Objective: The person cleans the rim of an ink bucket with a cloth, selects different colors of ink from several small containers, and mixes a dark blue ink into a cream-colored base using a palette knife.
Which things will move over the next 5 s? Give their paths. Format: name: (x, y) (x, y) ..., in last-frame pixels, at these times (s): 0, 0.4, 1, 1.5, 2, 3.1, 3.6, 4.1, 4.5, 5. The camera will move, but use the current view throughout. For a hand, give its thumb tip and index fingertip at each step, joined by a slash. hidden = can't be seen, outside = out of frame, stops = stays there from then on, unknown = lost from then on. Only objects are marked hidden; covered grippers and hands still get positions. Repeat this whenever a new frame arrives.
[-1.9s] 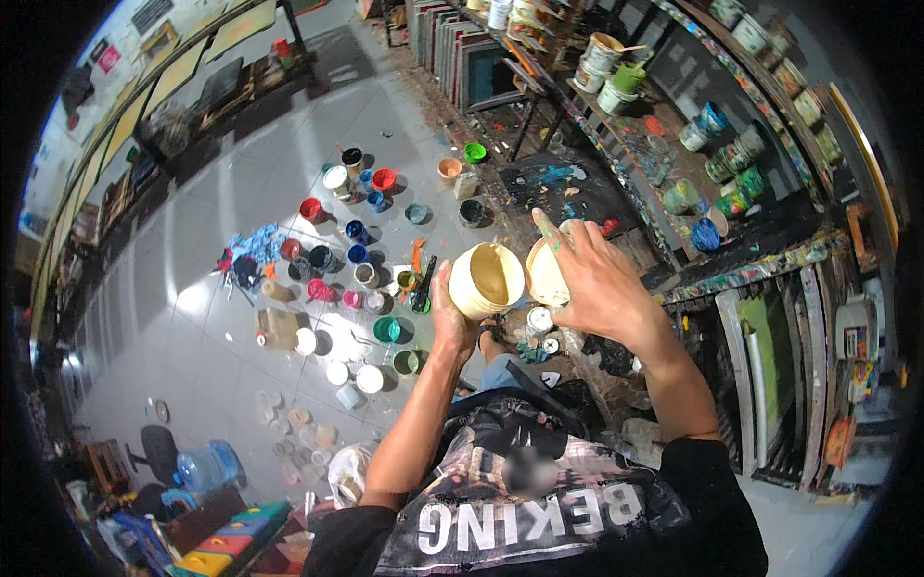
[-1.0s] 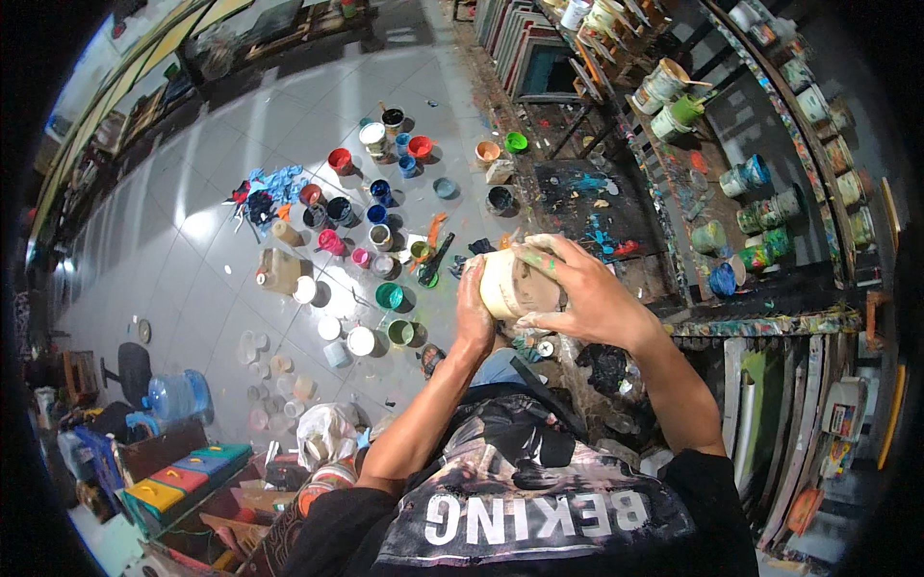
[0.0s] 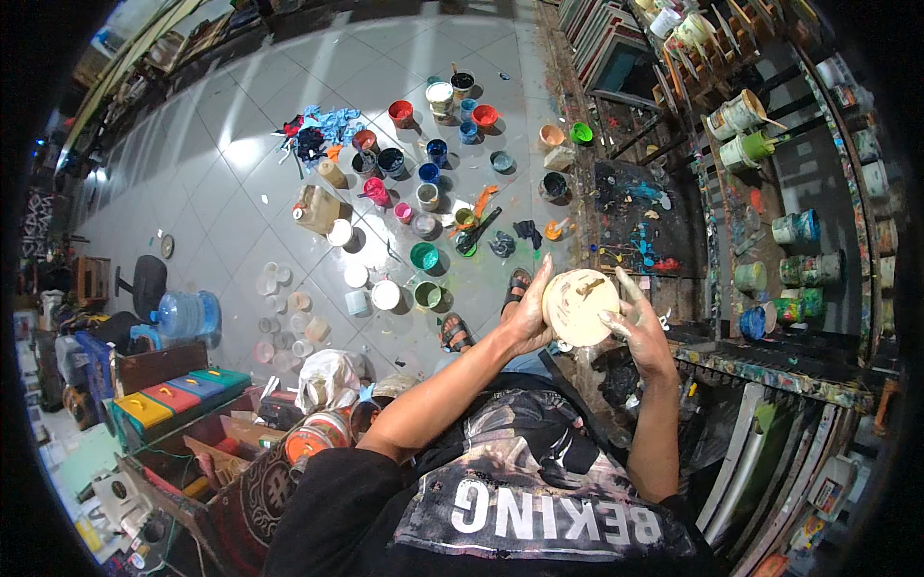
cream ink tub: (575, 307) (577, 307) (547, 304) (533, 308) (536, 296) (766, 209) (783, 174) (772, 156) hidden hidden
cream-stained round lid: (583, 306) (587, 307) (563, 303) (543, 305) (540, 295) (772, 206) (788, 171) (776, 152) hidden hidden
left hand: (545, 255)/(596, 276) (555, 262)/(595, 280) (524, 268)/(560, 275) (513, 274)/(543, 274) (512, 238)/(557, 264) (389, 268)/(383, 281) (393, 250)/(378, 261) (393, 253)/(387, 264) (393, 263)/(378, 285) (401, 277)/(385, 282)
right hand: (599, 316)/(618, 272) (598, 328)/(632, 265) (557, 339)/(570, 266) (538, 338)/(558, 282) (581, 302)/(590, 262) (778, 211)/(767, 215) (794, 175)/(789, 181) (784, 162)/(778, 161) (775, 159)/(771, 167) (747, 208)/(757, 207)

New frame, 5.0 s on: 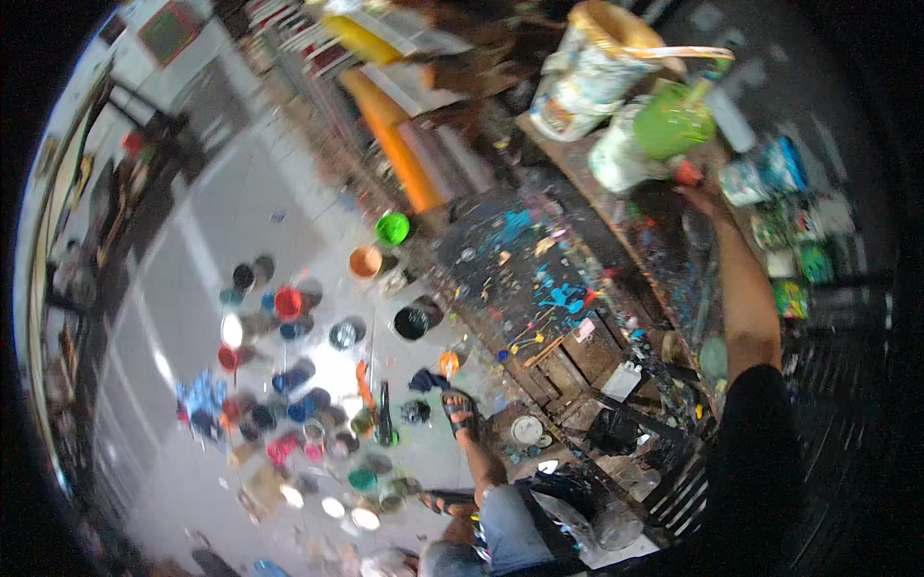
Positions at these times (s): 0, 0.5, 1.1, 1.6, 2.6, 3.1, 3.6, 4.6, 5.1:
orange round lid: (687, 173) (732, 192) (630, 322) (440, 454) (395, 395) (363, 381) stops
left hand: (353, 573)/(348, 570) outside outside outside outside outside outside (352, 473)/(340, 475) (350, 434)/(329, 442)
right hand: (679, 190)/(690, 165) (711, 201)/(736, 182) (613, 320)/(672, 284) (435, 483)/(431, 443) (407, 444)/(399, 402) (455, 458)/(444, 426) (419, 490)/(404, 465) (400, 474)/(400, 454) (389, 466)/(390, 444)

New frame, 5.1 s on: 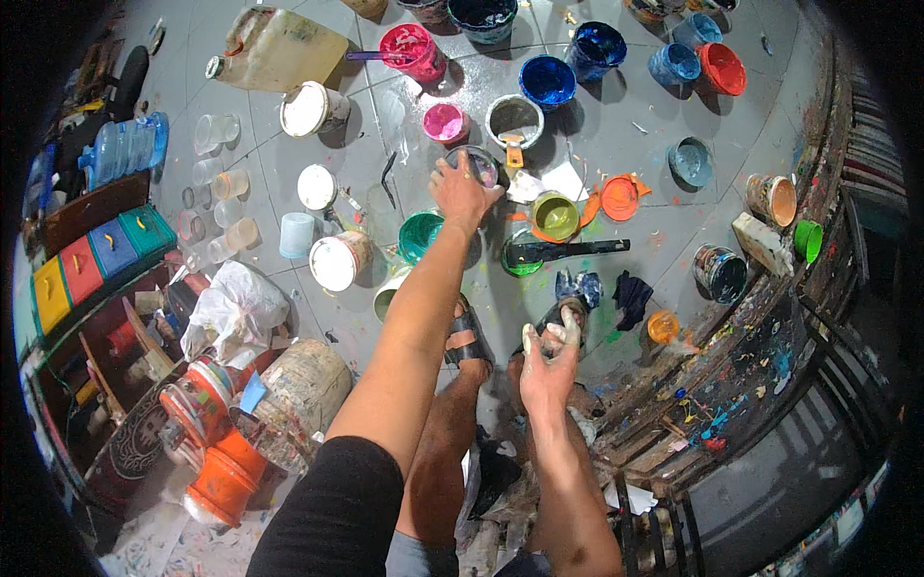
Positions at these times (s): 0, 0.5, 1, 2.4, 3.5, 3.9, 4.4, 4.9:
clear lid with pink stains: (474, 167) (396, 179) (384, 188) stops
small tub of slate-blue ink: (478, 173) (478, 173) (487, 181) outside outside outside outside outside
clear lid with dark blue rim: hidden (476, 171) (492, 181) (531, 552) (603, 547) (571, 573) (550, 569) (532, 561)
left hand: (497, 188)/(460, 150) (427, 176)/(390, 163) (475, 188)/(463, 185) (498, 511)/(539, 459) (520, 519)/(578, 492) (461, 559)/(569, 545) (453, 566)/(507, 501) (399, 558)/(487, 503)
right hand: (526, 330)/(564, 310) (533, 319)/(564, 304) (553, 310)/(576, 299) outside/(636, 576) outside outside outside outside

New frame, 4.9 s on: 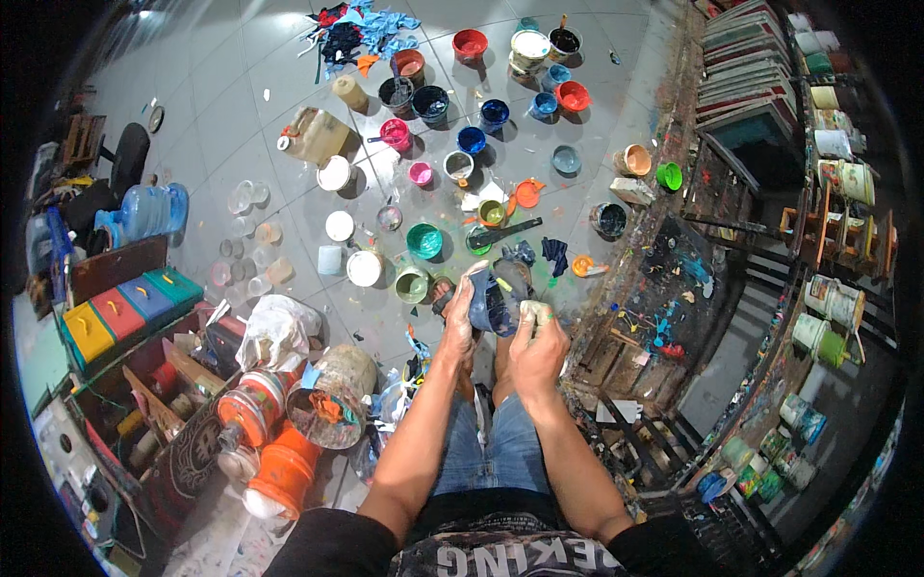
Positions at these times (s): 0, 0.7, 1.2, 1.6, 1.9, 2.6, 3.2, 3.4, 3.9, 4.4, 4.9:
small tub of slate-blue ink: (492, 300) (494, 298) (432, 295) (444, 268) (453, 255) (407, 254) (397, 231) (393, 233) (376, 265) (399, 242) (458, 231)
clear lid with dark blue rim: (513, 293) (522, 292) (545, 292) (581, 251) (585, 248) (558, 222) stops
stained bucket of dark navy ink: (430, 105) (430, 105) (430, 105) (430, 105) (430, 105) (430, 105) (432, 101) (439, 94) (422, 107) (505, 162) (527, 178)
left hand: (462, 277)/(485, 264) (472, 261)/(500, 264) (407, 253)/(437, 269) (401, 232)/(444, 235) (411, 226)/(455, 227) (383, 242)/(408, 227) (369, 231)/(390, 215) (369, 233)/(387, 218) (365, 260)/(375, 241) (391, 236)/(403, 221) (435, 207)/(468, 213)
right hand: (527, 309)/(526, 306) (538, 293)/(540, 293) (573, 273)/(574, 279) (600, 257)/(595, 257) (596, 258)/(590, 257) (474, 129)/(485, 130) (443, 94)/(448, 93) (455, 88)/(459, 86) (450, 81)/(456, 83) (538, 152)/(550, 139) (547, 172)/(554, 171)

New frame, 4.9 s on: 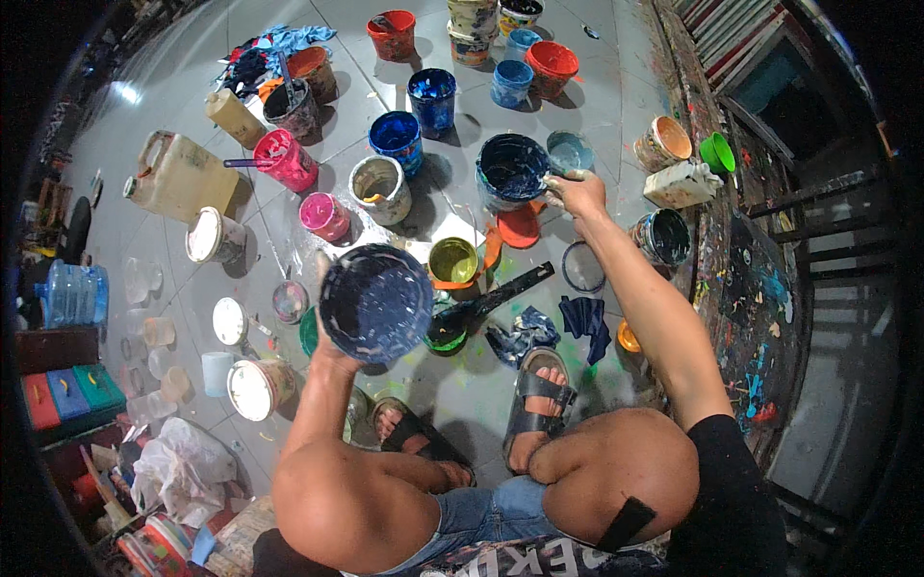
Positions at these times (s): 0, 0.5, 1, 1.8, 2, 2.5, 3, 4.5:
small tub of slate-blue ink: (375, 303) (400, 325) (406, 313) (381, 258) (349, 286) (346, 282) (391, 295) (363, 295)
stained bucket of dark navy ink: (513, 170) (490, 170) stops
long black palette knife: (491, 300) (491, 300) (510, 311) (519, 269) (535, 289) (560, 263) (525, 300) (556, 277)
left hand: (319, 255)/(389, 257) (342, 277)/(410, 278) (349, 266)/(413, 266) (312, 236)/(382, 221) (293, 264)/(355, 240) (281, 264)/(348, 236) (308, 255)/(392, 244) (315, 253)/(366, 263)
right hand: (548, 177)/(558, 175) (535, 222)/(539, 209) (555, 306)/(541, 290) (629, 310)/(632, 300) (621, 334)/(613, 318) (627, 325)/(631, 320) (600, 345)/(594, 343) (624, 325)/(630, 316)

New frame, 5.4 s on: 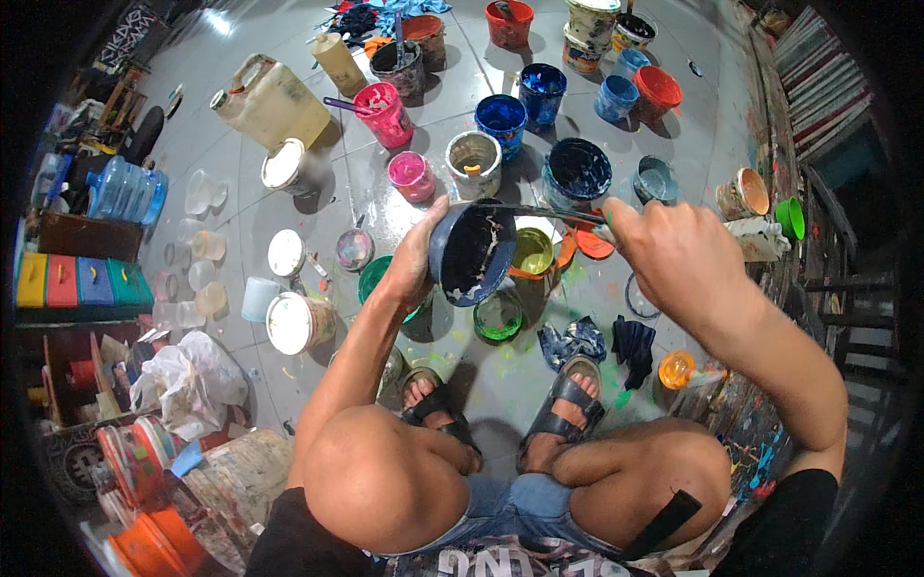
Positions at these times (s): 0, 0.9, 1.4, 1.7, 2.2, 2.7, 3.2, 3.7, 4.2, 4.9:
small tub of slate-blue ink: (474, 252) (496, 238) (538, 172) (537, 143) (565, 140) (567, 146) (567, 142) (566, 132) stops
long black palette knife: (546, 213) (552, 271) (568, 253) (586, 216) (619, 209) (623, 226) (648, 240) (641, 179) (638, 144) (600, 213)
left hand: (442, 194)/(482, 206) (478, 175)/(514, 195) (521, 121)/(546, 142) (511, 100)/(518, 120) (577, 113)/(549, 106) (579, 135)/(560, 115) (579, 123)/(558, 113) (552, 96)/(557, 98) (555, 89)/(573, 100) (548, 80)/(563, 83)
right hand: (636, 239)/(637, 228) (593, 284)/(602, 301) (586, 268)/(576, 288) (609, 243)/(598, 262) (641, 243)/(647, 231) (659, 282)/(659, 250) (685, 297)/(688, 261) (685, 255)/(687, 219) (691, 198)/(694, 191) (623, 235)/(619, 262)

